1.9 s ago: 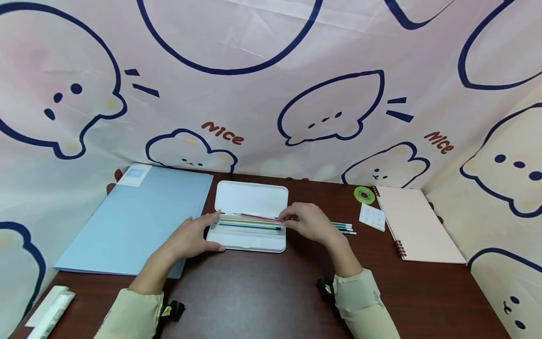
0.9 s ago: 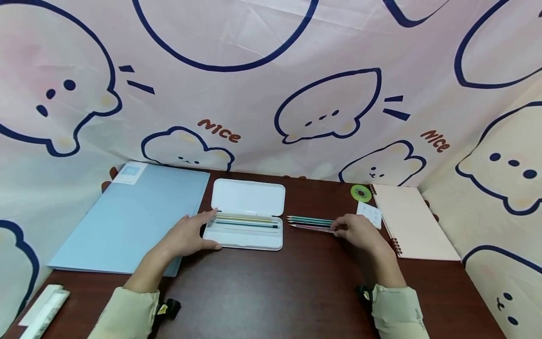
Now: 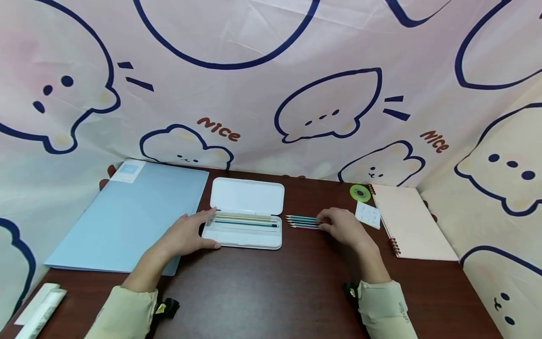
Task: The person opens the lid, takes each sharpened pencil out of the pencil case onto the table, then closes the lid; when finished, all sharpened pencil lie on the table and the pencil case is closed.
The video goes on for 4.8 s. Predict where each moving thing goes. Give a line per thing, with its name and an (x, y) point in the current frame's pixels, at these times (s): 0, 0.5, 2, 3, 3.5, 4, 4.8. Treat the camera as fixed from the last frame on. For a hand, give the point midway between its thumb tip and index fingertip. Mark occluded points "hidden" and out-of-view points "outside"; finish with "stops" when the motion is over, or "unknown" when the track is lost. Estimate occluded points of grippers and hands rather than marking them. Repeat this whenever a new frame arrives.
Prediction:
yellow pencil: (244, 218) (244, 218) (274, 215) (317, 230) stops
right hand: (313, 225) (263, 222) (283, 219) (327, 231) (327, 232) (318, 227) (255, 226)

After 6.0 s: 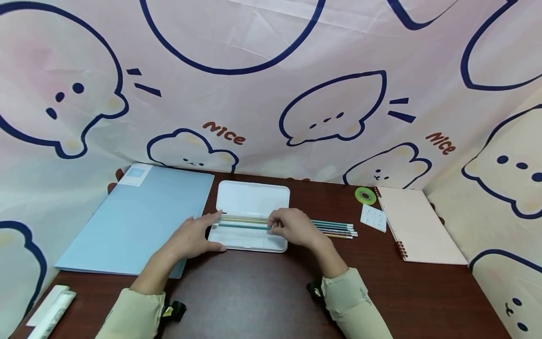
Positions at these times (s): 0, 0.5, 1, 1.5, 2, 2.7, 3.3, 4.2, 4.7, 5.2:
dark green pencil: (249, 225) (302, 216) (327, 232) (325, 237) (327, 237) (329, 241) stops
yellow pencil: (248, 220) (248, 220) (248, 220) (248, 220) (248, 220) (248, 220) (248, 220) (246, 232) (254, 228) (295, 228)
right hand: (266, 230) (315, 223) (340, 234) (339, 239) (338, 239) (313, 225) (260, 226) (260, 235) (263, 230) (306, 230)

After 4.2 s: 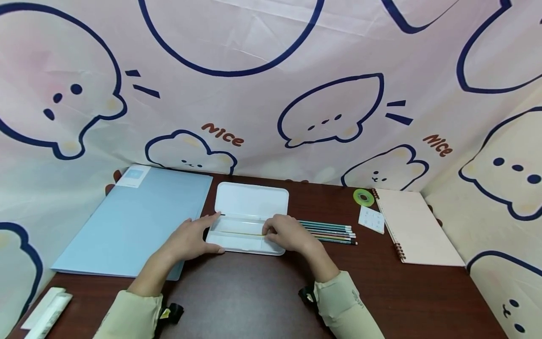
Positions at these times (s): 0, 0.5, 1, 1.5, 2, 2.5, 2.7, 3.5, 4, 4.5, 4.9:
yellow pencil: (244, 234) (252, 229) (293, 230) (322, 235) (321, 242) stops
right hand: (259, 237) (261, 231) (304, 231) (333, 238) (334, 243) (332, 239) (332, 239) (324, 229) (287, 202) (282, 190) (272, 217)

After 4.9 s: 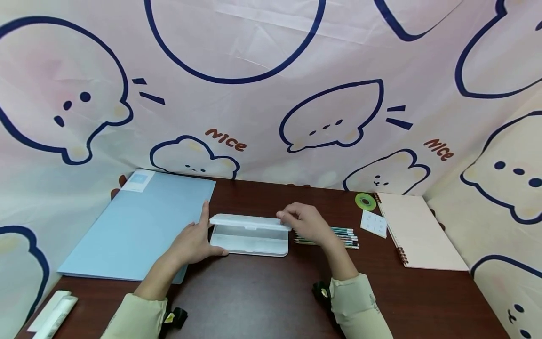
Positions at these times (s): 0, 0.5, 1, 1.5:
left hand: (212, 226) (223, 232) stops
right hand: (274, 221) (264, 240) (260, 236) (261, 236)

